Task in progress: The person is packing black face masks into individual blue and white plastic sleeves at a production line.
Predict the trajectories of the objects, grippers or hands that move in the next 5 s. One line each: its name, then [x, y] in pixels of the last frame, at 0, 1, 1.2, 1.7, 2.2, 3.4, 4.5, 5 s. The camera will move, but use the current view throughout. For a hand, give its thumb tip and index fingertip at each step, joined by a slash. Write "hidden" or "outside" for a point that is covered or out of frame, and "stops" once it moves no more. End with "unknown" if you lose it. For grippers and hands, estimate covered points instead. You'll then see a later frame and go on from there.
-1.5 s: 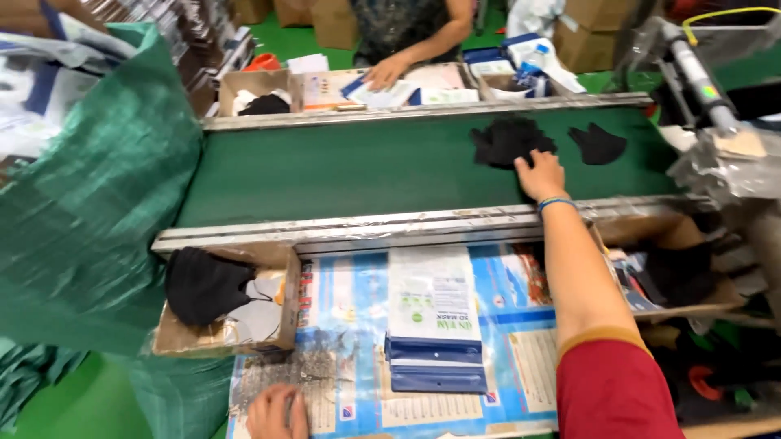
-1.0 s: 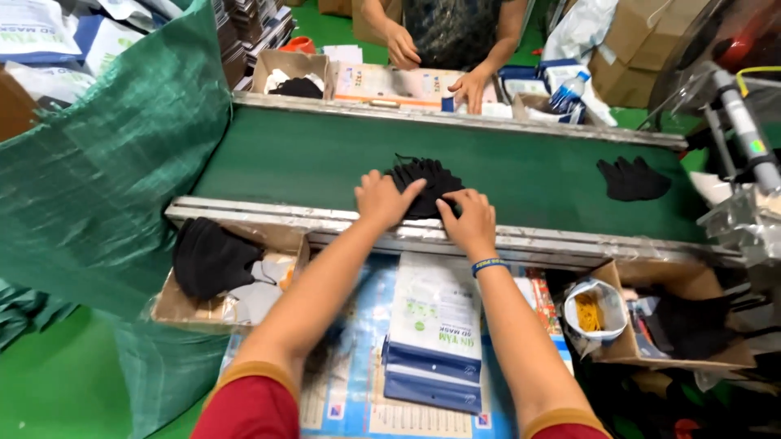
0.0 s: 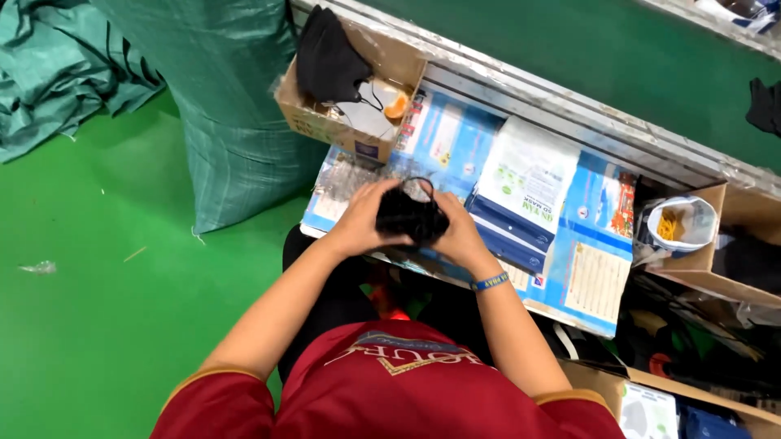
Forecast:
stack of black face masks: [411, 213] [432, 227] [416, 286] [472, 280] [475, 281] [488, 216] [464, 207] hidden
blue and white plastic sleeve: [525, 183] [525, 183] [525, 183] [528, 177] [527, 174] [530, 177] [512, 184] [462, 295]
left hand: [408, 245]/[397, 183] [415, 254]/[425, 210] [401, 261]/[429, 250] [486, 273]/[484, 241] [486, 276]/[484, 256] [481, 200]/[505, 185] [472, 213]/[484, 203] [460, 308]/[464, 297]
right hand: [412, 241]/[422, 192] [426, 253]/[426, 243] [496, 239]/[497, 221] [516, 226]/[523, 224] [520, 213]/[527, 210] [523, 199]/[517, 186] [481, 238]/[486, 203] [464, 305]/[474, 262]

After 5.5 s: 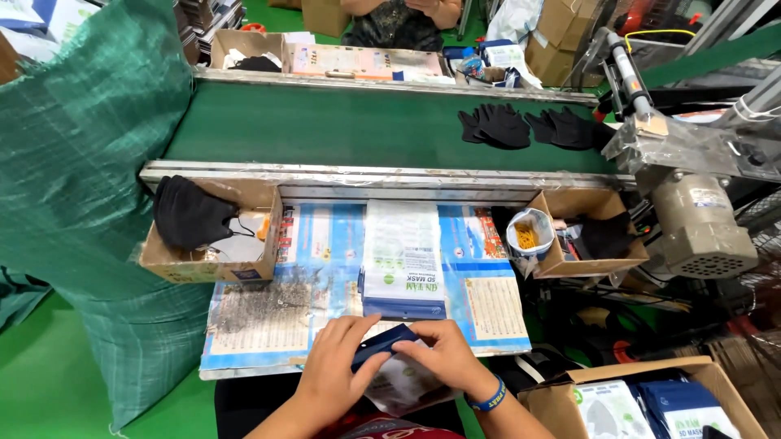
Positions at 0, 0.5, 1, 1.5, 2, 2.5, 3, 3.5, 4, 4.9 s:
stack of black face masks: [497, 126] [497, 126] [497, 126] [490, 128] [365, 120] [366, 166] [334, 301] [319, 321] [318, 340] [298, 352]
left hand: [382, 357]/[377, 330] [386, 349]/[372, 351] [224, 206]/[215, 179] [286, 327]/[276, 308] [351, 132]/[324, 135] [358, 185]/[343, 136] [324, 333]/[292, 263] [313, 340]/[303, 300] [326, 359]/[311, 315] [317, 356]/[316, 345]
right hand: [397, 352]/[394, 348] [436, 338]/[429, 333] [439, 297]/[432, 288] [494, 138]/[523, 129] [379, 142]/[390, 133] [399, 177]/[393, 166] [365, 324]/[360, 302] [335, 339]/[335, 299] [336, 355]/[335, 322] [421, 318]/[416, 306]

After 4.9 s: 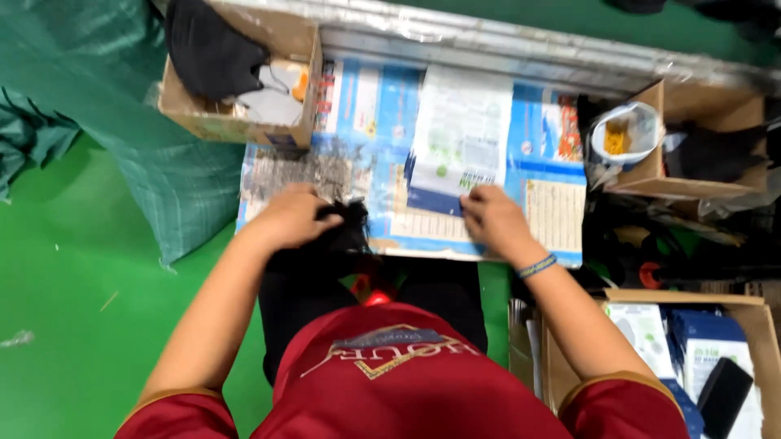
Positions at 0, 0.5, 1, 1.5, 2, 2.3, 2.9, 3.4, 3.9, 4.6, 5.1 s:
stack of black face masks: [332, 234] [432, 282] [433, 263] [438, 251] [436, 253] [437, 261] [390, 240] [374, 237] hidden hidden hidden
blue and white plastic sleeve: [459, 140] [472, 139] [446, 156] [457, 155] [459, 156] [458, 156] [453, 173] [440, 163] [423, 236] [415, 254] [440, 250]
left hand: [351, 238]/[350, 226] [442, 269]/[440, 247] [432, 253]/[434, 234] [435, 258]/[439, 242] [438, 260]/[441, 246] [438, 262]/[441, 246] [401, 220]/[419, 200] [394, 202]/[389, 197] [395, 232]/[414, 221] [406, 251]/[399, 229] [419, 258]/[404, 258]
right hand: [465, 212]/[462, 198] [470, 182]/[477, 185] [440, 201]/[449, 199] [442, 205]/[451, 193] [447, 198]/[455, 196] [448, 203]/[453, 193] [454, 187]/[439, 182] [404, 206]/[405, 177] [384, 260]/[373, 225] [428, 242]/[430, 240] [461, 238]/[460, 231]

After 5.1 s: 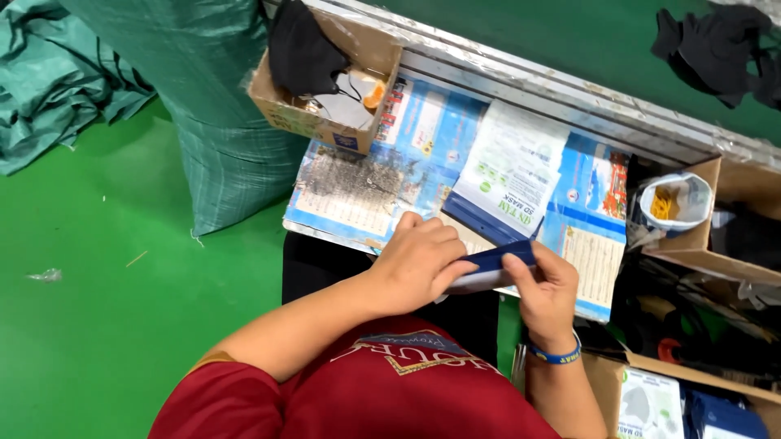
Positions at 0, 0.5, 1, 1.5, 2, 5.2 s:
blue and white plastic sleeve: [486, 268] [508, 292] [501, 295] [476, 311] [497, 306] hidden
left hand: [468, 269]/[452, 266] [470, 282]/[446, 273] [469, 289]/[437, 277] [456, 309]/[440, 291] [466, 289]/[447, 281] outside
right hand: [506, 262]/[506, 255] [552, 262]/[551, 253] [552, 269]/[553, 261] [524, 290]/[524, 287] [578, 297]/[574, 296] unknown

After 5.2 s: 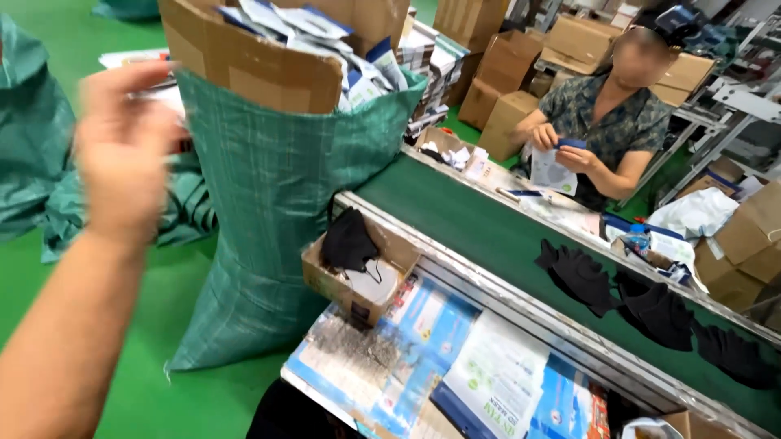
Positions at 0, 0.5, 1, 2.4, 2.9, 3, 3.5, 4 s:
stack of black face masks: [657, 310] [657, 310] [657, 310] [657, 310] [657, 310] [657, 310] [657, 310] [703, 252]

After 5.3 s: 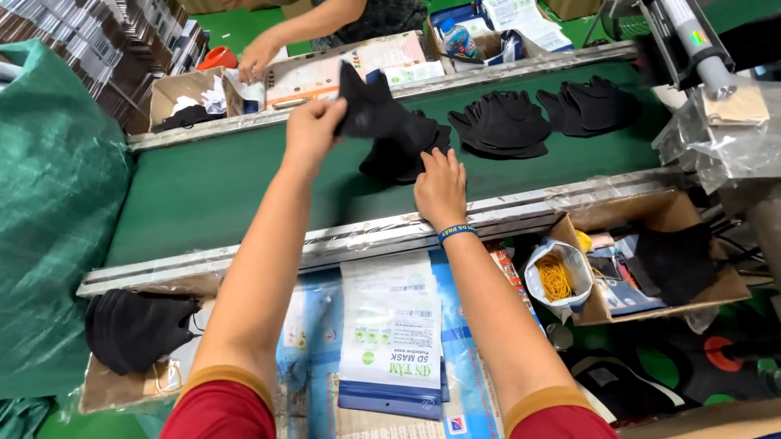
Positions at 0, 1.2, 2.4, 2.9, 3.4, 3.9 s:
stack of black face masks: [406, 151] outside outside outside outside outside
left hand: [351, 110]/[352, 121] [306, 418]/[282, 359] outside outside outside outside
right hand: [426, 173]/[426, 154] [352, 399]/[343, 370] outside/[352, 438] [404, 413]/[397, 398] [400, 384]/[406, 383] [381, 398]/[366, 395]

